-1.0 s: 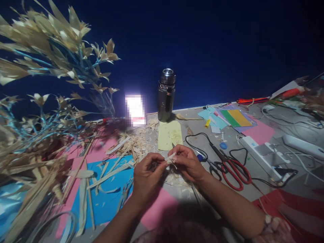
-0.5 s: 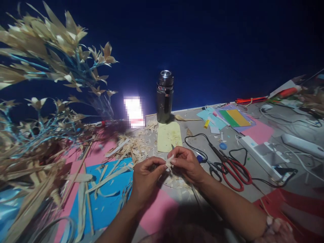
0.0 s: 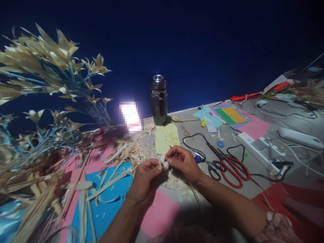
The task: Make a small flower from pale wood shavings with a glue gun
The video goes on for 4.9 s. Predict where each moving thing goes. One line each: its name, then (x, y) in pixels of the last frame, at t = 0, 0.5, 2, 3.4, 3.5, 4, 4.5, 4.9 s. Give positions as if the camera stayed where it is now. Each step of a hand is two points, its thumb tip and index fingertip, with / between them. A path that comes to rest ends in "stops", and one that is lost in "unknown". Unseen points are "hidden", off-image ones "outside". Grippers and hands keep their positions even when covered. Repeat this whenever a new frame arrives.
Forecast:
small pale wood-shaving flower: (164, 163) (164, 164) (163, 166) (163, 166) (164, 167) (162, 166) (156, 163) (139, 182)
left hand: (164, 167)/(160, 167) (167, 170)/(164, 173) (164, 164)/(163, 172) (167, 167)/(162, 167) (168, 168)/(163, 168) (169, 166)/(163, 169) (164, 162)/(157, 165) (146, 178)/(141, 184)
right hand: (166, 162)/(167, 158) (167, 165)/(167, 159) (164, 165)/(169, 169) (167, 164)/(167, 167) (167, 164)/(168, 167) (167, 165)/(167, 168) (168, 159)/(166, 161) (164, 152)/(164, 156)

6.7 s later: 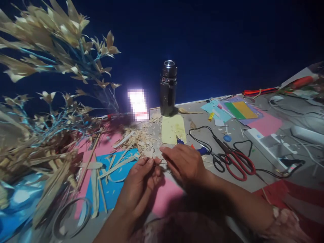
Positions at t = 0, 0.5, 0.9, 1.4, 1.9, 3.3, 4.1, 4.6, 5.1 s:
small pale wood-shaving flower: (156, 159) (163, 156) (164, 160) (155, 154) (156, 154) (152, 156) (150, 158) (150, 158) (152, 165)
left hand: (157, 160)/(155, 162) (167, 158)/(160, 160) (168, 160)/(161, 162) (162, 157)/(155, 158) (162, 156)/(154, 157) (159, 159)/(151, 162) (156, 162)/(150, 165) (156, 162)/(149, 164) (155, 163)/(150, 167)
right hand: (168, 160)/(158, 150) (173, 158)/(164, 151) (166, 161)/(170, 162) (170, 155)/(171, 161) (167, 157)/(167, 161) (165, 158)/(167, 161) (167, 167)/(159, 171) (166, 165)/(163, 166) (168, 162)/(165, 165)

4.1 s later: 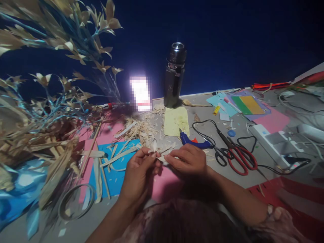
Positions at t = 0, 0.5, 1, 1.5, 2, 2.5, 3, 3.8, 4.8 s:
small pale wood-shaving flower: (154, 149) (154, 150) (155, 156) (148, 150) (155, 155) (158, 154) (151, 150) (160, 158) (160, 156)
right hand: (170, 159)/(162, 162) (170, 157)/(167, 158) (172, 154)/(169, 157) (170, 155)/(171, 160) (171, 155)/(172, 163) (173, 155)/(166, 154) (172, 158)/(165, 160) (167, 164)/(168, 163) (163, 159)/(166, 160)

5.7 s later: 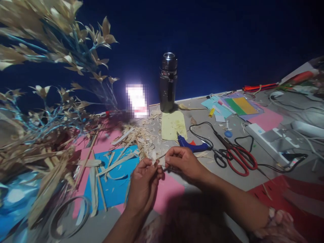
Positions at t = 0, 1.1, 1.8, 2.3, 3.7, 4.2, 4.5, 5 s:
small pale wood-shaving flower: (154, 159) (151, 161) (153, 157) (159, 162) (159, 156) (162, 134) (162, 135) (165, 136)
left hand: (158, 164)/(153, 166) (159, 162)/(154, 162) (161, 161)/(157, 161) (161, 166)/(154, 167) (161, 159)/(154, 160) (164, 131)/(158, 135) (164, 133)/(159, 136) (167, 133)/(162, 136)
right hand: (164, 160)/(167, 163) (165, 159)/(167, 162) (165, 156)/(167, 160) (162, 168)/(165, 169) (167, 163)/(167, 163) (195, 152)/(186, 146) (195, 145)/(190, 139) (194, 148)/(190, 151)

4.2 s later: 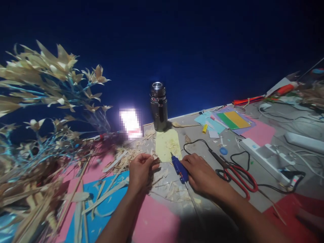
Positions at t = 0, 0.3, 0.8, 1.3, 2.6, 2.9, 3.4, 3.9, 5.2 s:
small pale wood-shaving flower: (155, 159) (156, 159) (158, 161) (158, 161) (158, 161) (159, 160) (160, 162) (157, 162) (160, 173)
blue hot glue gun: (180, 169) (184, 163) (183, 165) (183, 165) (183, 165) (184, 165) (183, 166) (181, 165) (173, 166)
left hand: (157, 156)/(151, 159) (158, 157)/(152, 160) (159, 158)/(155, 161) (159, 158)/(155, 162) (157, 159)/(153, 161) (157, 159)/(153, 162) (158, 159)/(154, 162) (158, 160)/(154, 163) (167, 175)/(167, 181)
right hand: (191, 175)/(181, 169) (190, 168)/(184, 161) (187, 175)/(184, 177) (186, 174)/(185, 177) (188, 174)/(183, 176) (189, 173)/(184, 176) (187, 174)/(187, 178) (189, 170)/(184, 165) (175, 164)/(175, 167)

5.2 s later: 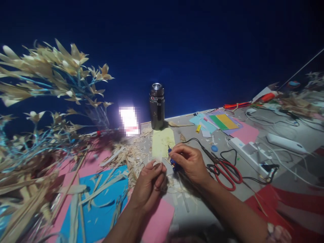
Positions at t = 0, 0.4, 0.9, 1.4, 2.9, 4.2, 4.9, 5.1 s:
small pale wood-shaving flower: (157, 163) (166, 164) (166, 165) (166, 167) (168, 170) (168, 170) (170, 175) (169, 178)
left hand: (164, 164)/(164, 170) (167, 166)/(167, 174) (168, 167)/(168, 175) (170, 170)/(169, 177) (170, 172)/(166, 175) (172, 173)/(171, 171) (176, 178)/(170, 180) (176, 179)/(169, 178)
right hand: (171, 154)/(172, 157) (167, 157)/(167, 161) (167, 160)/(167, 163) (167, 161)/(166, 157) (171, 168)/(173, 172) (172, 169)/(172, 173) (173, 172)/(173, 177) (172, 173)/(172, 178)

